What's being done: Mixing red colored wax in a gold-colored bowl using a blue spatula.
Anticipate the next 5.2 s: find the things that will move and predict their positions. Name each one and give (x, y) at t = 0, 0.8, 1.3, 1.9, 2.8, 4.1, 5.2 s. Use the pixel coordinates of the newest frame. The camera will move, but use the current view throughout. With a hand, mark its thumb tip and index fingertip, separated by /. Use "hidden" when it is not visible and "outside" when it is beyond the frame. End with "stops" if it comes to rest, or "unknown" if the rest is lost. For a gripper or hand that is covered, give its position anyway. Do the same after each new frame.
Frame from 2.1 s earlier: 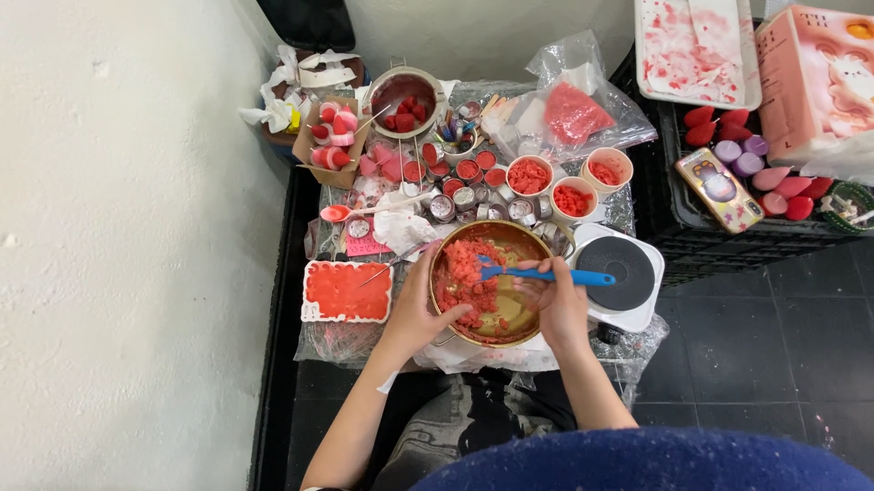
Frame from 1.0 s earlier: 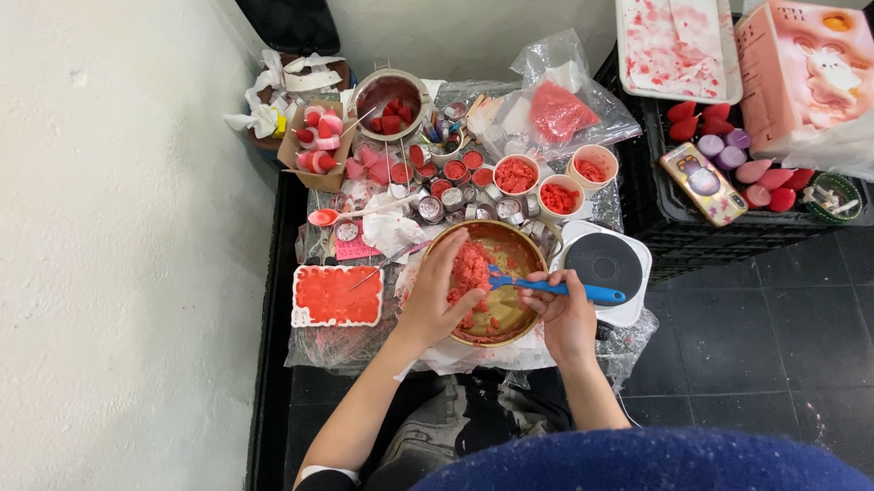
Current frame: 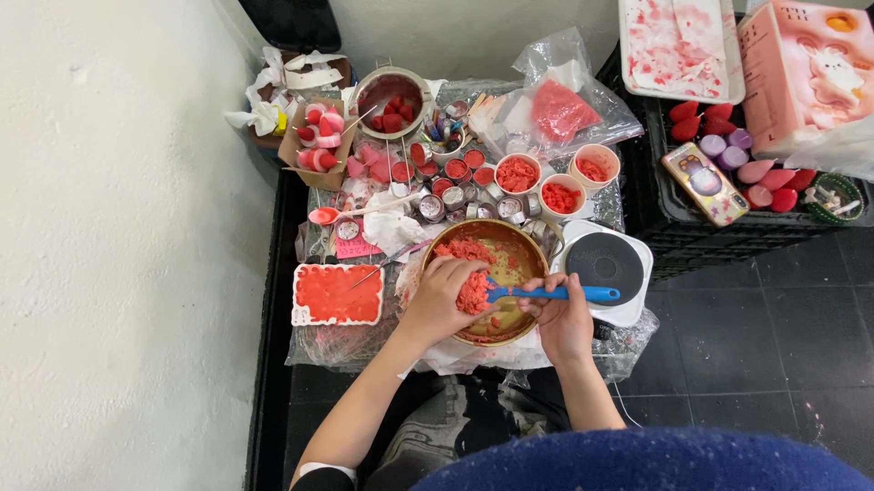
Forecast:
blue spatula: (550, 292) (558, 291) (599, 281) (555, 265) (538, 244) (501, 256) (539, 261)
crumbly red wax mass: (468, 280) (466, 277) (483, 276) (470, 284) (470, 284) (451, 293) (466, 273)
left hand: (496, 312)/(483, 265) (487, 298)/(477, 265) (523, 318)/(517, 282) (445, 284)/(444, 278) (451, 286)/(438, 262) (432, 302)/(415, 277) (493, 310)/(458, 253)
right hand: (578, 275)/(553, 292) (590, 274)/(567, 288) (640, 273)/(611, 280) (565, 251)/(554, 262) (541, 232)/(529, 242) (513, 238)/(500, 250) (555, 248)/(539, 257)

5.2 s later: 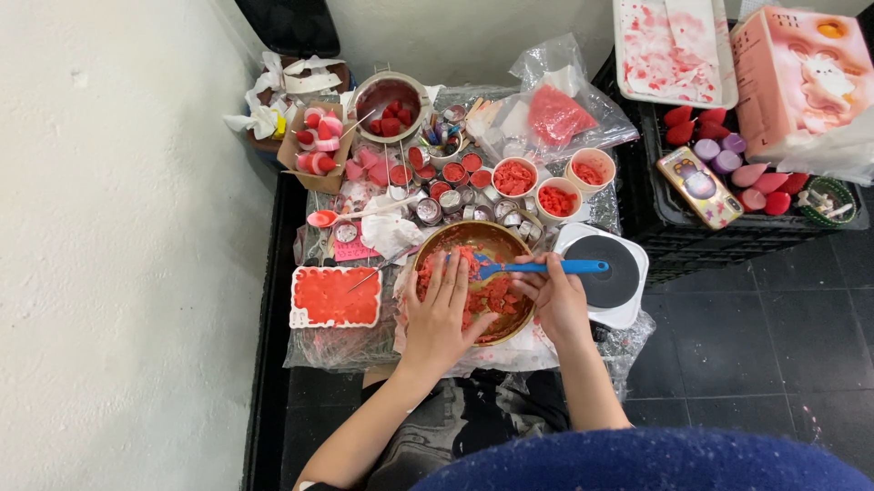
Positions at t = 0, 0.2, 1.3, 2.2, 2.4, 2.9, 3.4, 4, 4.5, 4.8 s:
blue spatula: (539, 267) (543, 270) (553, 280) (512, 294) (500, 308) (501, 282) (533, 257) (474, 283) (507, 293) (499, 329)
left hand: (494, 316)/(460, 259) (495, 316)/(465, 260) (494, 316)/(475, 257) (460, 302)/(447, 261) (460, 302)/(448, 263) (453, 297)/(438, 260) (446, 298)/(442, 295) (436, 287)/(439, 283) (447, 297)/(429, 266) (440, 290)/(428, 256)
right hand: (555, 255)/(540, 264) (560, 258)/(544, 267) (575, 270)/(557, 278) (519, 307)/(514, 301) (500, 324)/(497, 319) (501, 282)/(506, 291) (533, 235)/(523, 258) (473, 280)/(481, 291) (516, 274)/(506, 297) (506, 329)/(503, 344)

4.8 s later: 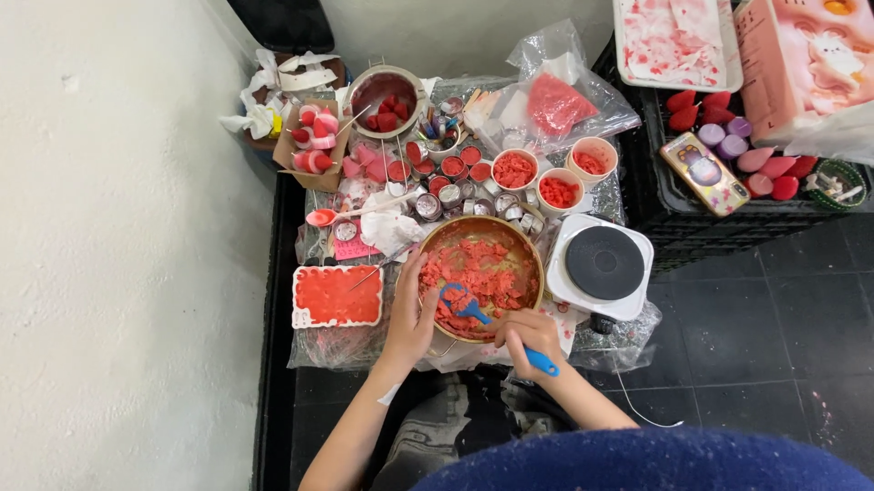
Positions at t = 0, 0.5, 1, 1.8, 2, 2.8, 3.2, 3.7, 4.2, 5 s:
blue spatula: (497, 326) (488, 288) (472, 301) (517, 272) (504, 300) (501, 294) (490, 323) (543, 291) (518, 275) (522, 268)
left hand: (436, 288)/(423, 255) (421, 290)/(413, 255) (415, 288)/(408, 252) (407, 287)/(407, 257) (417, 294)/(416, 259) (431, 293)/(421, 258) (454, 311)/(423, 260) (444, 290)/(414, 246) (470, 289)/(433, 243) (454, 282)/(448, 255)
right hand: (504, 325)/(502, 340) (486, 258)/(491, 285) (475, 298)/(468, 303) (508, 247)/(509, 283) (510, 279)/(499, 304) (493, 277)/(498, 306) (495, 313)/(495, 331) (552, 279)/(540, 297) (524, 247)/(521, 277) (524, 246)/(520, 272)

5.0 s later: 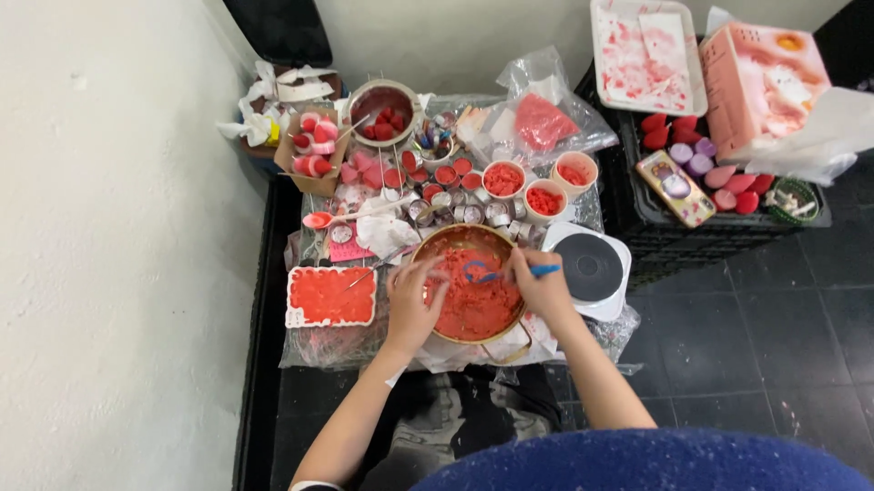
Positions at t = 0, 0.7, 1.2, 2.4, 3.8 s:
blue spatula: (512, 273) (500, 276) (475, 301) (503, 283) (476, 313)
left hand: (447, 285)/(442, 259) (442, 284)/(440, 278) (454, 274)/(440, 256) (428, 290)/(400, 253) (431, 289)/(396, 251)
right hand: (514, 251)/(510, 276) (503, 257)/(501, 280) (471, 294)/(475, 308) (504, 259)/(499, 280) (478, 309)/(475, 328)

